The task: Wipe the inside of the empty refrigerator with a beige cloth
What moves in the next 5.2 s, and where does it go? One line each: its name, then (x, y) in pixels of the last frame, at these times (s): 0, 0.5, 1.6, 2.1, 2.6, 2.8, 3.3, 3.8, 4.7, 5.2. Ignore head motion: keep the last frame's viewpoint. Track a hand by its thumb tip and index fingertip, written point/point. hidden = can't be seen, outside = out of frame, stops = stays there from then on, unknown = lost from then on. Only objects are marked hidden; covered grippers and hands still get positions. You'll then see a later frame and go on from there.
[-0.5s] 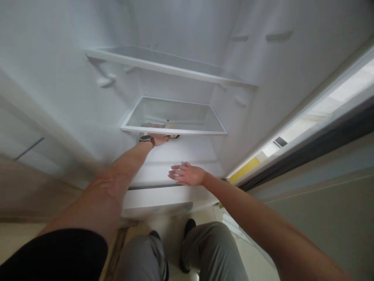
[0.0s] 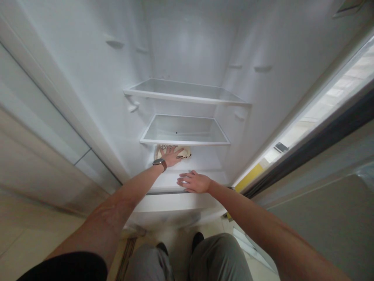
beige patterned cloth: (174, 153) (177, 136) (178, 157) (177, 149) (177, 141) (178, 150) (179, 157) (183, 152) (191, 157) (192, 145)
left hand: (182, 158)/(183, 149) (188, 136)/(184, 130) (186, 166)/(188, 155) unknown

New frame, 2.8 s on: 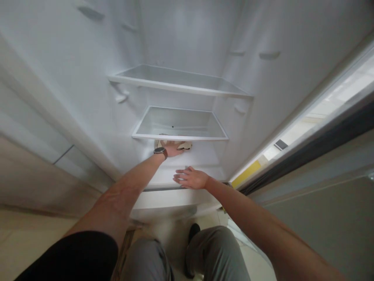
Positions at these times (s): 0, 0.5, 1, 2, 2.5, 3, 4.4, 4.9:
beige patterned cloth: (174, 145) (176, 152) (179, 147) (188, 153) (189, 140) (191, 134) (197, 134) (164, 132)
left hand: (184, 151)/(184, 142) (186, 161)/(187, 151) (189, 152)/(188, 143) (198, 162)/(198, 150) (198, 148)/(198, 141) (199, 142)/(198, 136) (208, 139)/(206, 133) (173, 140)/(170, 132)

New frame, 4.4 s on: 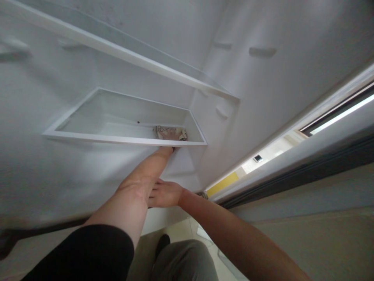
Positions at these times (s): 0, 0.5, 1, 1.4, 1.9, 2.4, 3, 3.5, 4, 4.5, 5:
beige patterned cloth: (171, 134) (124, 129) (121, 148) (116, 168) (114, 174) (114, 171) (123, 167) (178, 166) (136, 161) (118, 160) (118, 159)
left hand: (183, 141)/(181, 134) (137, 140)/(135, 129) (136, 154)/(137, 145) (131, 178)/(133, 165) (132, 183)/(133, 169) (132, 182)/(132, 167) (143, 175)/(142, 162) (175, 187)/(170, 193) (147, 172)/(148, 160) (135, 169)/(133, 156) (134, 169)/(132, 155)
right hand: (146, 206)/(143, 203) (144, 207)/(134, 199) (146, 206)/(136, 197) (146, 206)/(134, 199) (140, 240)/(123, 230) (139, 236)/(122, 223) (138, 236)/(126, 225) unknown

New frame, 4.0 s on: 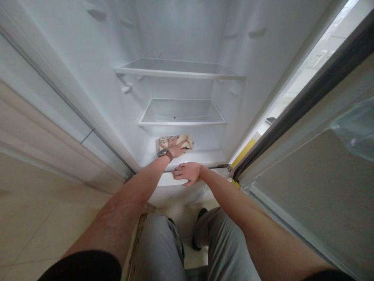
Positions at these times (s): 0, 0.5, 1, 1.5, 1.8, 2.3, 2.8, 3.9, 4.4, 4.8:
beige patterned cloth: (176, 143) (165, 142) stops
left hand: (184, 150)/(183, 143) (176, 147)/(174, 140) stops

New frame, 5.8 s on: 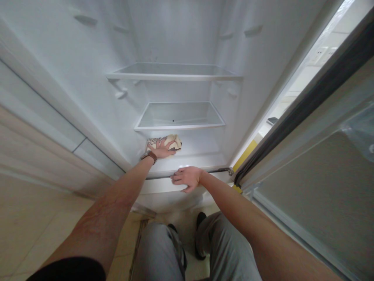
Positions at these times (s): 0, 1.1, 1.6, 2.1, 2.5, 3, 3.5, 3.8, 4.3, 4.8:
beige patterned cloth: (164, 144) (185, 150) (189, 152) (189, 152) (189, 152) (190, 150) (195, 136) (192, 128) (160, 130) (203, 129)
left hand: (176, 151)/(172, 142) (194, 156)/(198, 147) (161, 156)/(160, 149) (166, 158)/(163, 149) stops
right hand: (181, 192)/(174, 184) (183, 192)/(176, 184) (183, 193)/(176, 185) (183, 192)/(176, 184) (169, 181)/(170, 179) (175, 161)/(178, 149) (203, 126)/(193, 127) (201, 126)/(192, 119) (171, 122)/(165, 118) (212, 128)/(209, 120)

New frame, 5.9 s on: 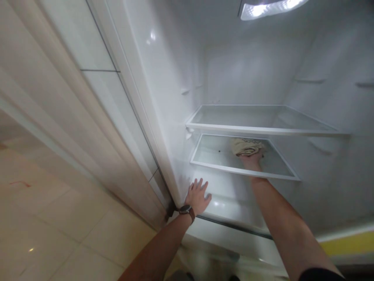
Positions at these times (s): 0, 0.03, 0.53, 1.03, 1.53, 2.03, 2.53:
beige patterned cloth: (248, 147) (253, 148) (221, 157) (242, 161) (269, 166) (263, 149) (257, 140)
right hand: (254, 148)/(256, 145) (257, 148)/(260, 146) (235, 157)/(232, 153) unknown

